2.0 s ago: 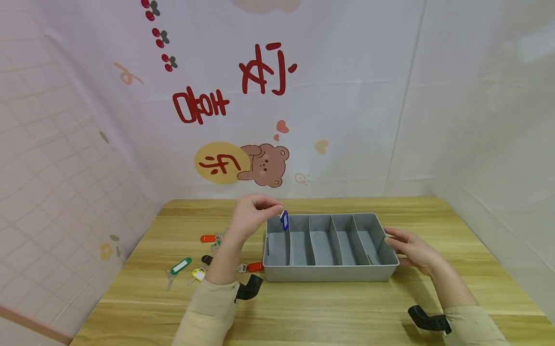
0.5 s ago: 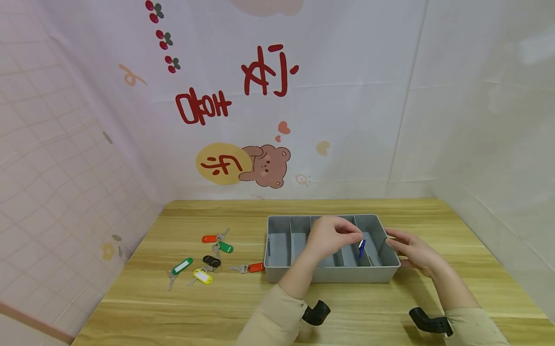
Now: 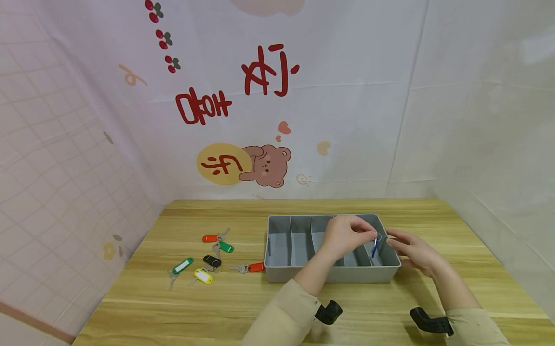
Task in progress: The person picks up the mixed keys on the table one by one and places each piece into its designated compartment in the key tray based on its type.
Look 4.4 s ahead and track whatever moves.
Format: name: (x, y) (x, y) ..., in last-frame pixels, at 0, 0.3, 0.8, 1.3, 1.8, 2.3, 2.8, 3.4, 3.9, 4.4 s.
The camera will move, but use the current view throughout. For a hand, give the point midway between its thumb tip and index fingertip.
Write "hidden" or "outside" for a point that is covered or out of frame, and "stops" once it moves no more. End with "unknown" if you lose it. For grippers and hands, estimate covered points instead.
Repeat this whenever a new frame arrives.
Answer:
key with blue tag: (376, 245) (380, 243) (381, 244) (379, 245) (373, 253) (377, 256) stops
left hand: (379, 236) (382, 232) (383, 231) (381, 233) (381, 231) (379, 229) (379, 232) (380, 233) (378, 231) (363, 228)

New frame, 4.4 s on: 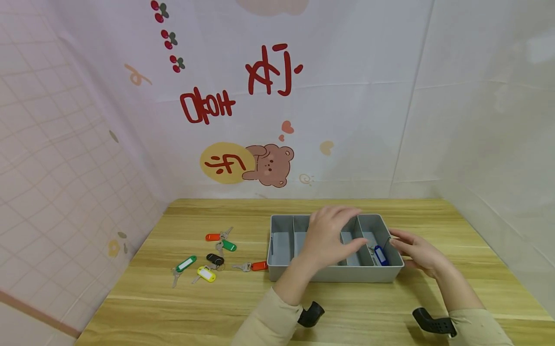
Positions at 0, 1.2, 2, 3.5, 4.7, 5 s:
left hand: (366, 228) (315, 225) (287, 225) (254, 251) (252, 267) (252, 267)

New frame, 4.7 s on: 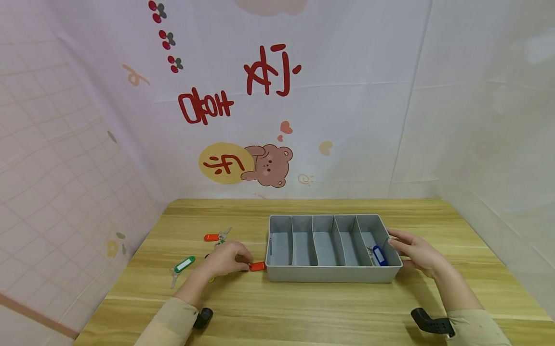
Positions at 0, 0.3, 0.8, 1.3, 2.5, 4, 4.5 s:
key with red tag: (257, 266) (257, 266) (256, 267) (256, 267) (252, 254) (266, 234) (276, 230)
left hand: (251, 268) (250, 268) (250, 268) (249, 269) (249, 250) (263, 227) (274, 222)

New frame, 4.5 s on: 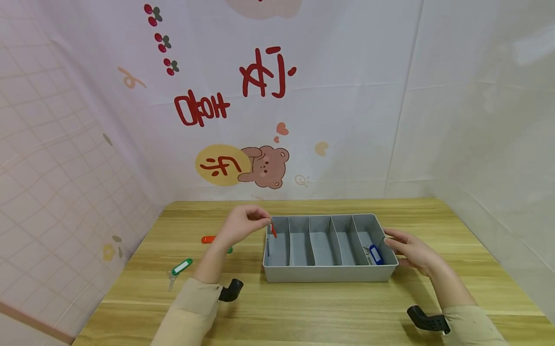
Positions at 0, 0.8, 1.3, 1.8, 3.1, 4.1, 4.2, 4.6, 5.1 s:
key with red tag: (273, 230) (292, 226) (309, 223) (321, 225) (347, 226) (347, 228) (347, 229) (343, 234) (343, 241)
left hand: (271, 222) (292, 217) (309, 214) (322, 216) (347, 215) (348, 218) (347, 219) (345, 218) (345, 213)

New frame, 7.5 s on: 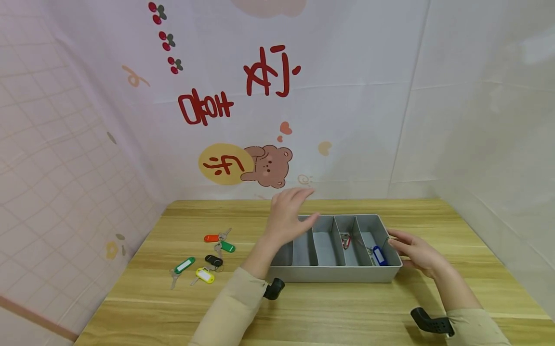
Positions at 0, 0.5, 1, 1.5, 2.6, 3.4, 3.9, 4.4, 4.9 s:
left hand: (318, 203) (295, 202) (273, 205) (253, 210) (228, 220) (221, 228) (220, 232) (220, 235) (220, 237)

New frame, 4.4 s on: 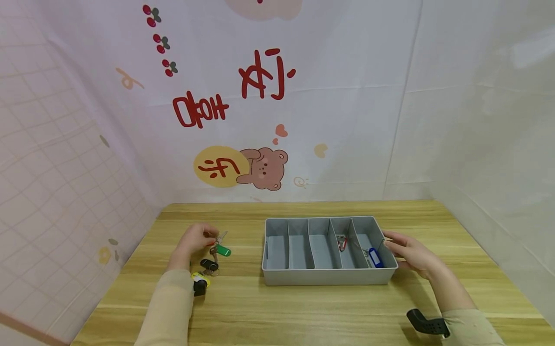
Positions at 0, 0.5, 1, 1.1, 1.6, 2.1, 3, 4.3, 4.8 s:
key with orange-red tag: (210, 243) (211, 243) (212, 243) (212, 243) (210, 246) (212, 241) (227, 229) (245, 225) (254, 224)
left hand: (215, 238) (215, 241) (215, 240) (215, 240) (213, 241) (215, 230) (226, 221) (244, 215) (253, 214)

